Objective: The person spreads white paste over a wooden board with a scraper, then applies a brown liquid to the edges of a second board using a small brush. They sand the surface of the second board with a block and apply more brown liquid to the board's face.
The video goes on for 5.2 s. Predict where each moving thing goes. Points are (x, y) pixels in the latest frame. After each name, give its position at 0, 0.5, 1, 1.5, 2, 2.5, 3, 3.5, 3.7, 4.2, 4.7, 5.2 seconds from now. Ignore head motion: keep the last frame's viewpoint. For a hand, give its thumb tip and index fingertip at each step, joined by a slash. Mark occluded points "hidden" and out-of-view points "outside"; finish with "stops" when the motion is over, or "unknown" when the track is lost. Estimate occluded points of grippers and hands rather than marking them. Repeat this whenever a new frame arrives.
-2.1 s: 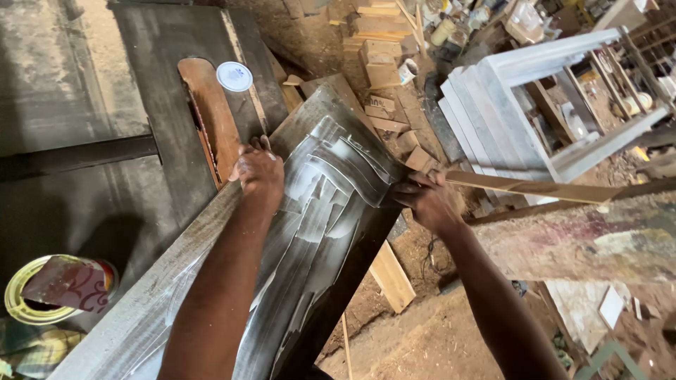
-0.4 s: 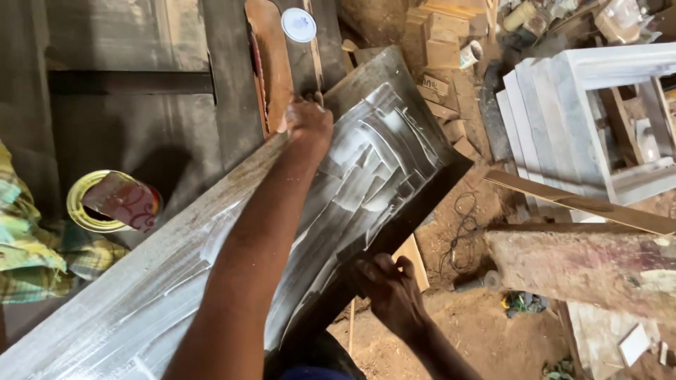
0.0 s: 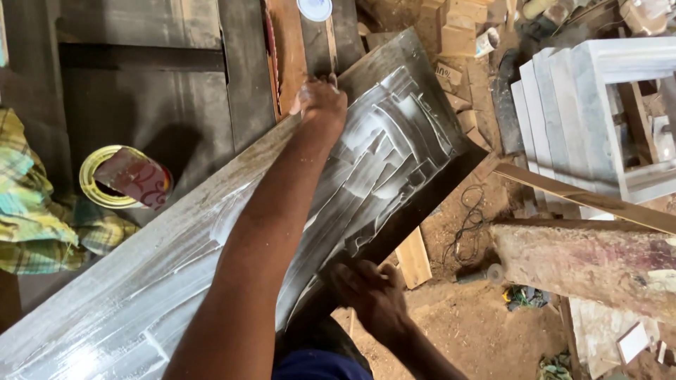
paste-coated brown laminate sheet: (217, 259) (209, 258) (209, 254) (212, 247) (214, 253) (216, 244) (215, 249) (212, 248) (210, 252) (213, 246) (216, 236) (212, 250)
maroon scraper with white edge: (338, 268) (313, 298) (364, 255) (417, 93) (348, 184) (408, 67) (393, 97) (417, 109) (394, 140) (435, 129) (424, 169) (338, 225)
left hand: (325, 113)/(326, 97) (326, 110)/(325, 96) (325, 106)/(324, 96) (322, 111)/(320, 103) (318, 114)/(321, 102) (322, 107)/(323, 100) (315, 110)/(313, 104) (313, 110)/(312, 100) (314, 113)/(314, 101) (314, 116)/(315, 99) (311, 116)/(314, 92) (315, 99)/(311, 88)
right hand: (355, 289)/(332, 275) (325, 324)/(307, 298) (376, 282)/(371, 267) (420, 96)/(415, 83) (371, 195)/(364, 184) (403, 73)/(406, 67) (384, 122)/(385, 118) (413, 112)/(411, 108) (381, 149)/(386, 138) (425, 133)/(430, 117) (415, 169)/(414, 162) (341, 245)/(338, 234)

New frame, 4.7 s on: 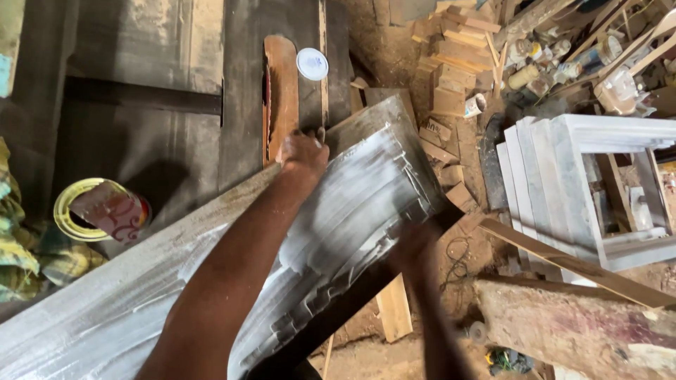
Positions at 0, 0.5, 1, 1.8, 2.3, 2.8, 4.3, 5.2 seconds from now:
paste-coated brown laminate sheet: (201, 283) (195, 297) (156, 352) (148, 368) outside outside (160, 379) outside
maroon scraper with white edge: (410, 230) (323, 279) (393, 242) outside (286, 273) outside (280, 256) (110, 323)
left hand: (307, 172)/(311, 149) (312, 156)/(309, 145) (231, 247)/(238, 195) outside outside outside outside outside
right hand: (401, 229)/(401, 222) (325, 300)/(323, 288) (396, 247)/(399, 244) outside (282, 288)/(286, 286) outside (281, 270)/(282, 262) (134, 334)/(105, 327)

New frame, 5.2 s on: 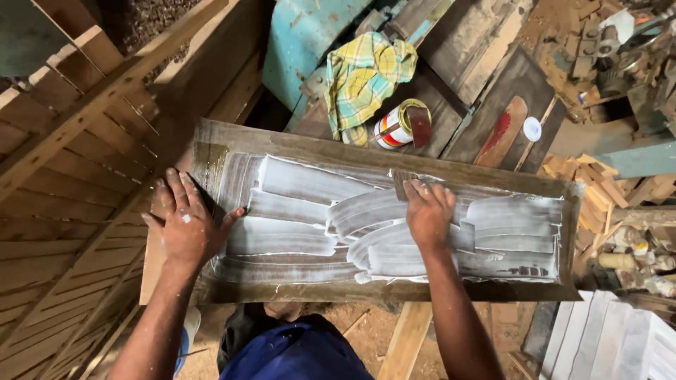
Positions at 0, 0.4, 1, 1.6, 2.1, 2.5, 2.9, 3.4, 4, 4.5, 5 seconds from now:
paste-coated brown laminate sheet: (380, 220) (380, 217) (380, 222) (375, 221) (373, 223) (373, 225) (366, 225) (366, 219) (381, 215) (367, 228) (355, 226)
maroon scraper with white edge: (408, 186) (450, 185) (296, 237) (264, 220) (247, 257) (258, 243) (339, 260) (344, 256) (275, 222) (481, 269) (383, 264)
left hand: (242, 214)/(179, 175) (242, 212)/(178, 175) (226, 208)/(183, 178) (209, 205)/(180, 179) (205, 208)/(181, 177) (206, 210)/(180, 180) (214, 208)/(179, 177) (213, 209)/(180, 181) (216, 202)/(185, 170) (211, 199)/(183, 168) (199, 197)/(170, 171)
right hand: (411, 199)/(405, 185) (440, 191)/(442, 191) (317, 254)/(295, 243) (280, 221)/(262, 218) (258, 258)/(242, 256) (280, 245)/(246, 248) (345, 256)/(318, 251) (362, 264)/(335, 253) (284, 242)/(286, 228) (491, 267)/(478, 259) (386, 287)/(388, 292)

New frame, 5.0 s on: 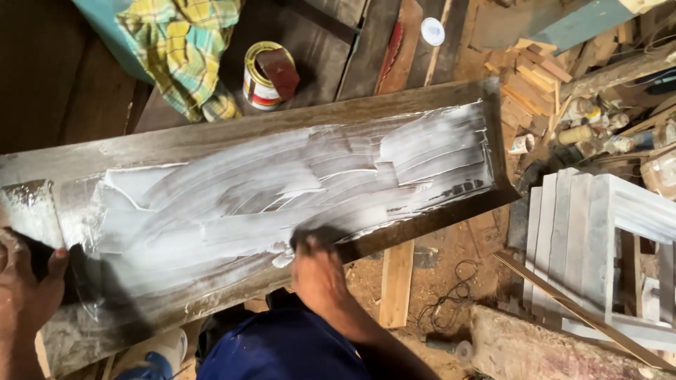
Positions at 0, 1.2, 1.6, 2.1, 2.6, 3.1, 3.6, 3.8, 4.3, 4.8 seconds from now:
paste-coated brown laminate sheet: (275, 206) (286, 192) (291, 198) (287, 198) (285, 202) (284, 198) (287, 198) (290, 194) (283, 201) (268, 181)
maroon scraper with white edge: (306, 239) (415, 166) (488, 122) (311, 172) (363, 159) (372, 157) (415, 168) (470, 224) (501, 216) (561, 199)
left hand: (63, 251)/(6, 239) (87, 238)/(32, 230) (86, 243)/(22, 232) (58, 247)/outside (59, 245)/(11, 227) (65, 243)/(15, 222) (27, 246)/(9, 236) (27, 247)/(26, 245) (19, 234)/(27, 229) outside
right hand: (315, 260)/(320, 264) (410, 171)/(412, 172) (481, 128)/(481, 132) (322, 186)/(320, 176) (370, 173)/(358, 159) (384, 169)/(375, 155) (411, 187)/(413, 172) (477, 224)/(480, 216) (508, 229)/(499, 221) (560, 214)/(560, 196)

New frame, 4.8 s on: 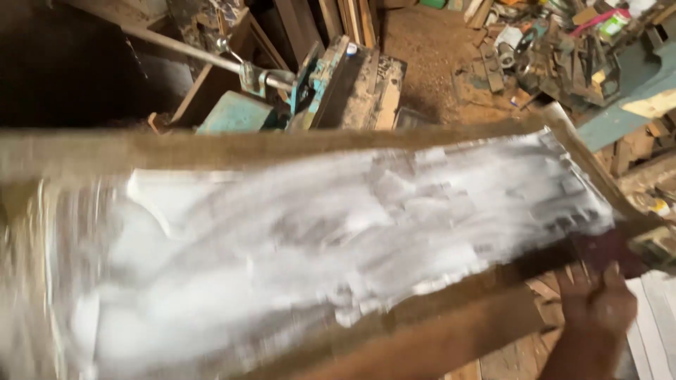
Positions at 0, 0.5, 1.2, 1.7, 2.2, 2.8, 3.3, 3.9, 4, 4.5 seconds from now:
paste-coated brown laminate sheet: (312, 237) (323, 145) (321, 157) stops
maroon scraper with white edge: (607, 251) (513, 175) (432, 246) (358, 267) outside (258, 312) (263, 306) stops
maroon swirl-patterned spreader: (313, 173) (313, 173) (313, 173) (313, 173) (313, 173) (313, 173) (348, 251) (341, 249) (337, 250) (356, 241)
left hand: (56, 251)/(67, 244) (39, 122)/(53, 122) outside outside outside (238, 303)/(232, 287) (325, 350)/(310, 328) (344, 289)/(299, 254) (342, 289)/(297, 254) (334, 325)/(306, 298)
right hand: (610, 262)/(602, 245) (528, 185)/(514, 174) (444, 259)/(447, 245) (370, 293)/(378, 262) (323, 347)/(323, 330) (395, 348)/(392, 336) (363, 275)/(362, 275) (351, 262)/(354, 257) (341, 264)/(340, 258) (376, 249)/(374, 248)

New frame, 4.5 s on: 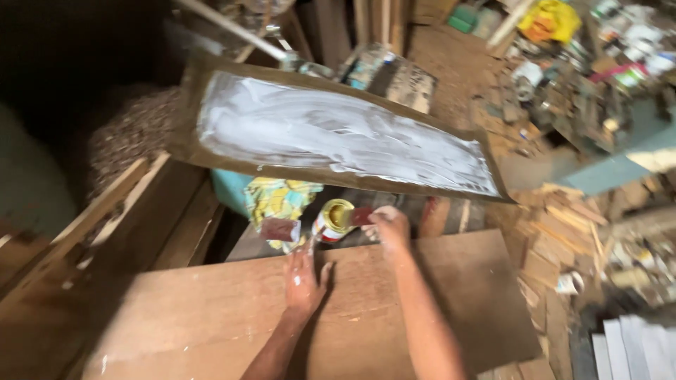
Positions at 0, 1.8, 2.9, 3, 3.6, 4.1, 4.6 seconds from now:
maroon swirl-patterned spreader: (357, 216) (528, 233) (506, 232) (504, 233) (516, 252) (515, 253) (515, 286)
left hand: (330, 263)/(311, 236) (253, 278)/(238, 272) (259, 279)/(247, 276) stops
right hand: (372, 216)/(371, 215) (512, 253)/(513, 246) (501, 246)/(490, 237) (497, 242)/(488, 234) (513, 269)/(504, 258) (512, 268)/(502, 257) (509, 297)/(499, 286)

